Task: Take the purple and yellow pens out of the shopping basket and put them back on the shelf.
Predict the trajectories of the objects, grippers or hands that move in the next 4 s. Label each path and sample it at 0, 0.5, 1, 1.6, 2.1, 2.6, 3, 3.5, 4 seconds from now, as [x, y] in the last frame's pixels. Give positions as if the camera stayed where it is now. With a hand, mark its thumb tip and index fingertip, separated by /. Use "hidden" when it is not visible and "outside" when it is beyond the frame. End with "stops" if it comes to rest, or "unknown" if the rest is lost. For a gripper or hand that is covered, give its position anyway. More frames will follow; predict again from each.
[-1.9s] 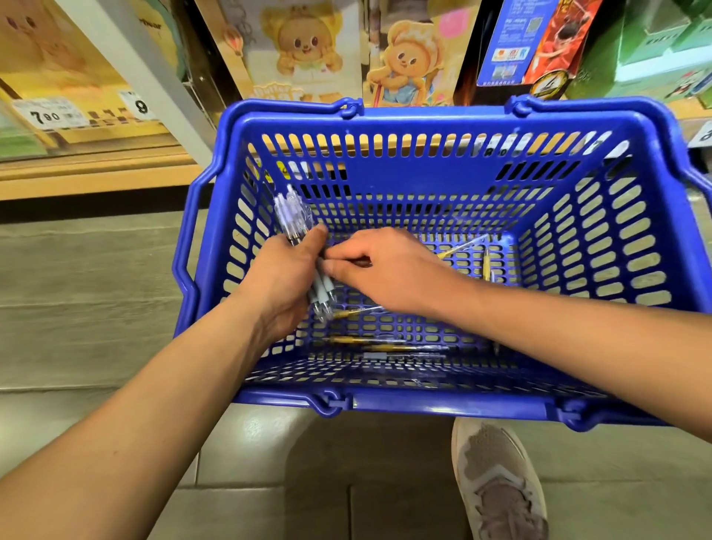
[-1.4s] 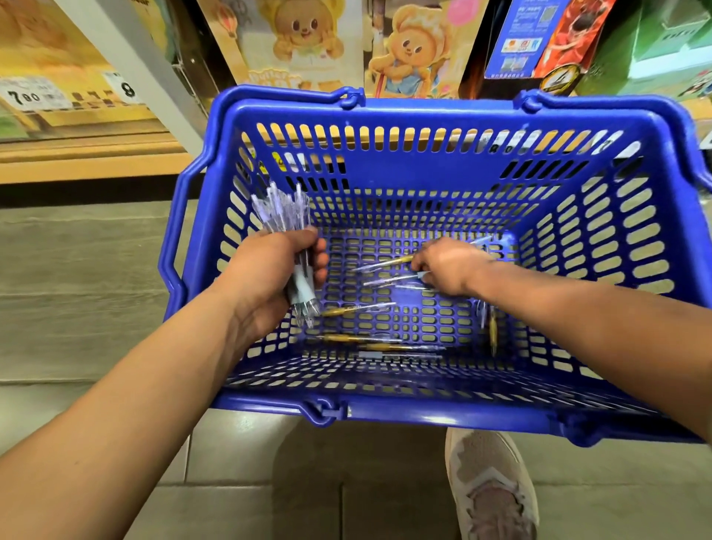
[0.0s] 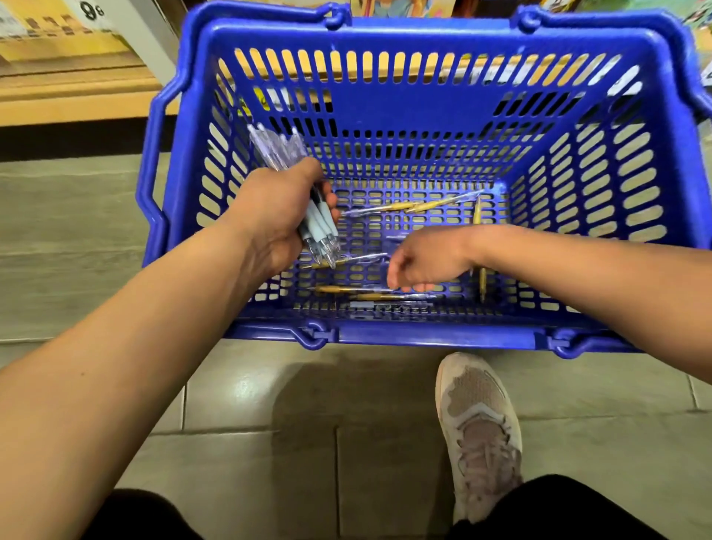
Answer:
bunch of purple pens with light blue grips: [303, 198] [297, 193] [287, 197] [311, 211] [338, 206] [351, 196] [336, 197] [332, 198] [329, 201]
purple pen with light blue grip: [389, 304] [387, 295] [386, 286] [350, 217] [364, 214] hidden hidden hidden hidden
yellow pen: [392, 296] [385, 283] [378, 270] stops
yellow pen: [483, 276] [483, 276] [483, 276] [483, 276] [483, 276] [483, 276] [483, 276] [483, 276] [480, 259]
left hand: [320, 178]/[322, 186] [316, 170]/[317, 182] [311, 175]/[312, 185] [338, 189]/[347, 198] [368, 185]/[379, 183] [381, 181]/[380, 184] [364, 180]/[361, 186] [359, 182]/[356, 188] [355, 185]/[352, 190]

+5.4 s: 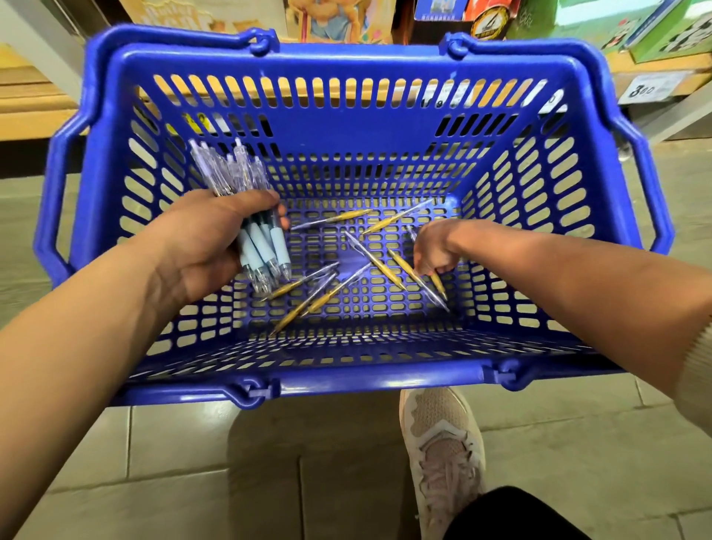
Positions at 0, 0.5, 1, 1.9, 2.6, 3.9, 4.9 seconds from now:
bunch of purple pens with light blue grips: [248, 217] [226, 206] [203, 207] [230, 215] [288, 210] hidden hidden
left hand: [278, 200]/[277, 204] [257, 198]/[260, 198] [241, 198]/[245, 202] [264, 201]/[272, 203] [320, 190]/[338, 194] unknown
right hand: [423, 272]/[430, 272] [405, 263]/[409, 262] [413, 260]/[416, 265] [365, 231]/[364, 236] [313, 164]/[312, 181] unknown

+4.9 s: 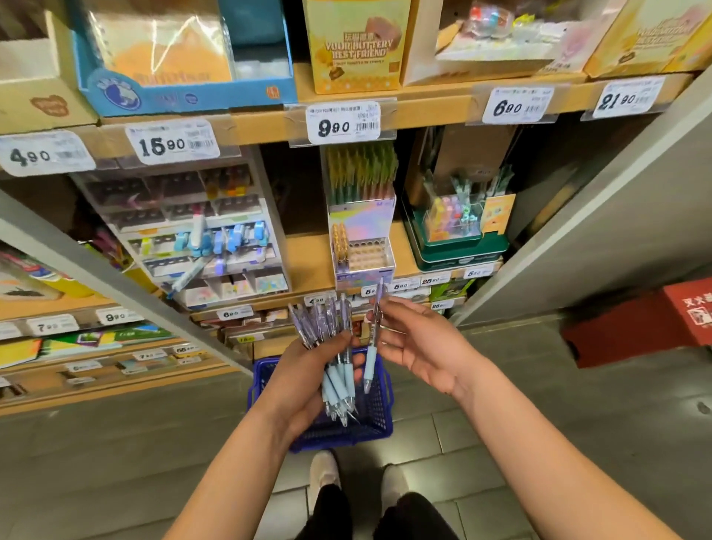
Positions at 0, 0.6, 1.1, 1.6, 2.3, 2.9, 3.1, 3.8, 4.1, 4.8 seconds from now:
bunch of purple pens with light blue grips: [329, 359] [329, 302] [345, 308] [345, 309] [351, 302] [352, 303] [352, 305] [355, 304] [350, 310] [348, 313]
purple pen with light blue grip: [374, 336] [374, 259] [366, 228] [360, 227] [357, 237] [357, 237] [357, 237] [357, 237] [357, 237] hidden
purple pen with light blue grip: hidden hidden hidden hidden [361, 291] [381, 216] [370, 225] [364, 236] [364, 236] hidden
purple pen with light blue grip: hidden hidden hidden hidden hidden hidden hidden [365, 289] [374, 254] [360, 240]
left hand: [347, 334]/[355, 333] [342, 288]/[344, 291] [357, 293]/[361, 299] [358, 294]/[362, 298] [362, 287]/[366, 290] [361, 286]/[367, 287] [359, 288]/[364, 287] [365, 286]/[369, 286] [359, 293]/[363, 290] [358, 298]/[361, 290]
right hand: [381, 306]/[371, 306] [389, 249]/[386, 247] [370, 223]/[368, 221] [363, 224]/[362, 221] [361, 271]/[360, 275] [388, 210]/[390, 208] [375, 218]/[376, 215] [355, 275]/[366, 284] [377, 241]/[375, 243] [360, 235]/[365, 230]

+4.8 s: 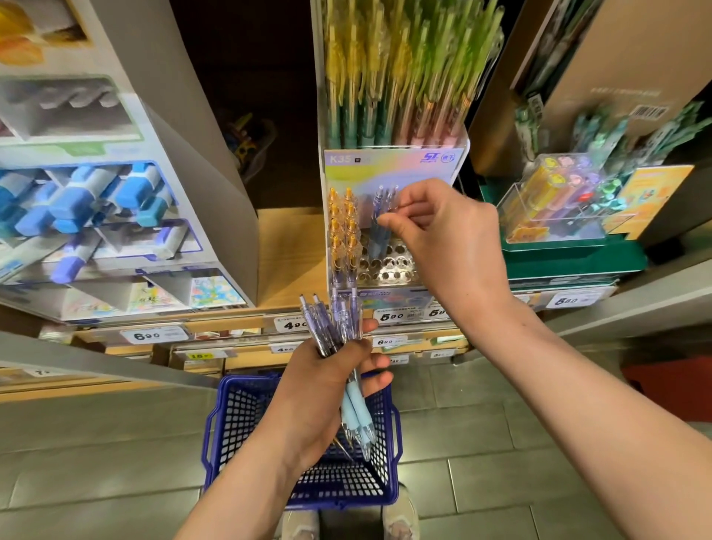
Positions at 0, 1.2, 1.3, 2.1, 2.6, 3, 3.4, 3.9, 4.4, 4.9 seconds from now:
purple pen with light blue grip: hidden [425, 199] [408, 211] hidden hidden hidden hidden hidden hidden hidden
purple pen with light blue grip: hidden hidden hidden [373, 342] [415, 225] [397, 221] [380, 244] hidden hidden hidden
purple pen with light blue grip: hidden hidden hidden hidden hidden [352, 358] [357, 356] [371, 348] [426, 218] [392, 250]
left hand: [367, 340]/[375, 325] [385, 335]/[390, 327] [388, 336]/[389, 331] [370, 321]/[387, 319] [357, 324]/[377, 324] [361, 336]/[374, 329] [358, 333]/[360, 334] [368, 319]/[383, 321] [369, 321]/[361, 331] [360, 324]/[381, 325]
right hand: [383, 218]/[395, 209] [439, 188]/[435, 188] [423, 198]/[419, 194] [383, 319]/[365, 308] [430, 218]/[435, 207] [407, 212]/[410, 198] [385, 242]/[387, 235] [373, 308]/[373, 301] [443, 208]/[442, 197] [402, 239]/[405, 240]

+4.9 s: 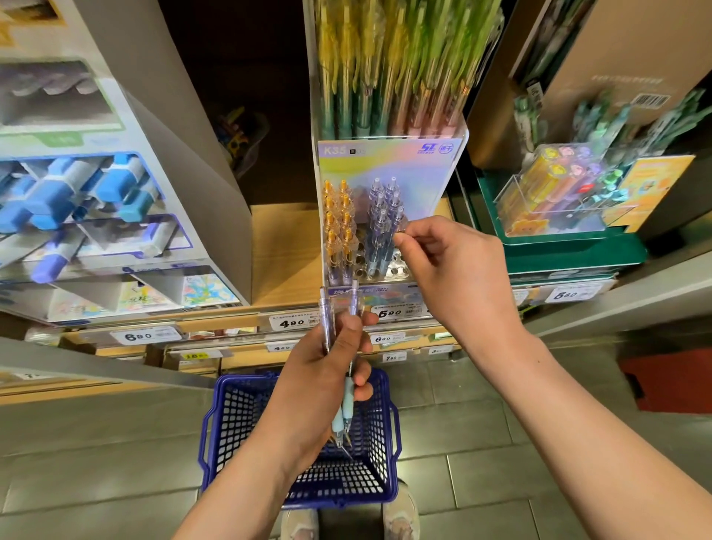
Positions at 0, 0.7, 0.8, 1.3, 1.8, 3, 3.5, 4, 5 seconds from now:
purple pen with light blue grip: hidden [401, 264] [418, 228] [391, 248] hidden hidden hidden hidden hidden
purple pen with light blue grip: hidden [335, 370] [334, 368] [353, 349] [367, 334] [395, 254] hidden hidden hidden
left hand: [358, 321]/[379, 322] [348, 308]/[371, 335] [345, 304]/[360, 331] [355, 321]/[380, 317] [361, 321]/[383, 311] [354, 317]/[365, 315] [296, 334]/[318, 337] [223, 457]/[236, 457] [298, 418]/[299, 427]
right hand: [400, 233]/[402, 234] [426, 241]/[421, 240] [440, 216]/[441, 213] [398, 240]/[401, 239] [385, 264]/[390, 272] [404, 257]/[405, 255] [387, 315]/[389, 312] [298, 458]/[302, 446] [340, 433]/[346, 430]

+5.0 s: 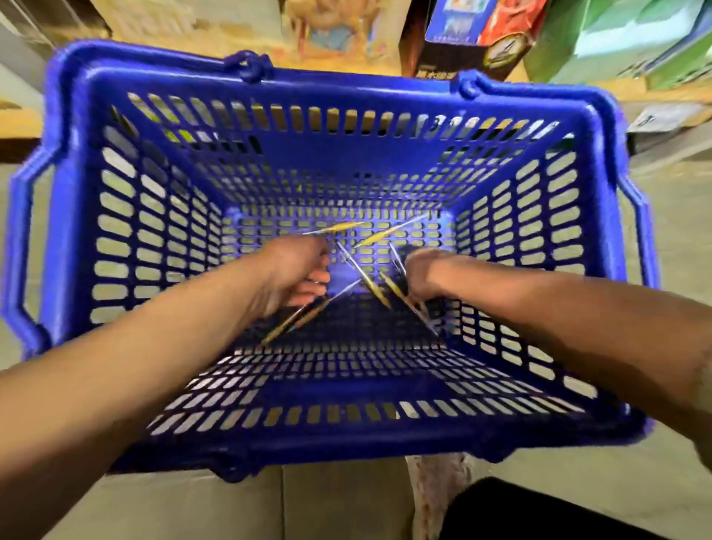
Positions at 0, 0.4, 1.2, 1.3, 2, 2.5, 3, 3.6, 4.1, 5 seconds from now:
yellow pen: hidden [282, 304] [282, 304] [282, 304] [282, 304] [282, 304] [282, 304] [282, 304] [282, 304] [286, 261]
yellow pen: [334, 228] [334, 228] [334, 228] [334, 228] [334, 228] [334, 228] [334, 228] [334, 228] [298, 244] hidden
yellow pen: [390, 232] [390, 232] [390, 232] [390, 232] [390, 232] [385, 238] [292, 230] hidden hidden hidden
yellow pen: [363, 274] [363, 274] [303, 243] [303, 241] [259, 224] [246, 224] [249, 220] hidden hidden hidden
yellow pen: [408, 303] [413, 298] [330, 274] [329, 273] [272, 261] [257, 254] [268, 242] hidden hidden hidden
yellow pen: [405, 275] [405, 275] [405, 275] [405, 275] [366, 266] [385, 242] [303, 228] hidden hidden hidden
bunch of yellow pens: hidden hidden hidden hidden hidden hidden hidden [254, 244] [226, 253] [215, 245]
left hand: [325, 249]/[330, 265] [316, 251]/[320, 265] [315, 219]/[316, 236] [318, 224]/[318, 235] [287, 226]/[283, 224] [267, 211]/[281, 232] [270, 211]/[287, 218] [253, 208]/[260, 219] [244, 222]/[245, 224] [228, 209]/[232, 217]
right hand: [406, 293]/[415, 290] [419, 298]/[421, 287] [301, 253]/[298, 268] [298, 252]/[297, 265] [386, 277]/[390, 273] [404, 234]/[386, 221] [279, 235]/[297, 243] [296, 211]/[296, 225] [330, 237]/[318, 235] [300, 264]/[304, 268]

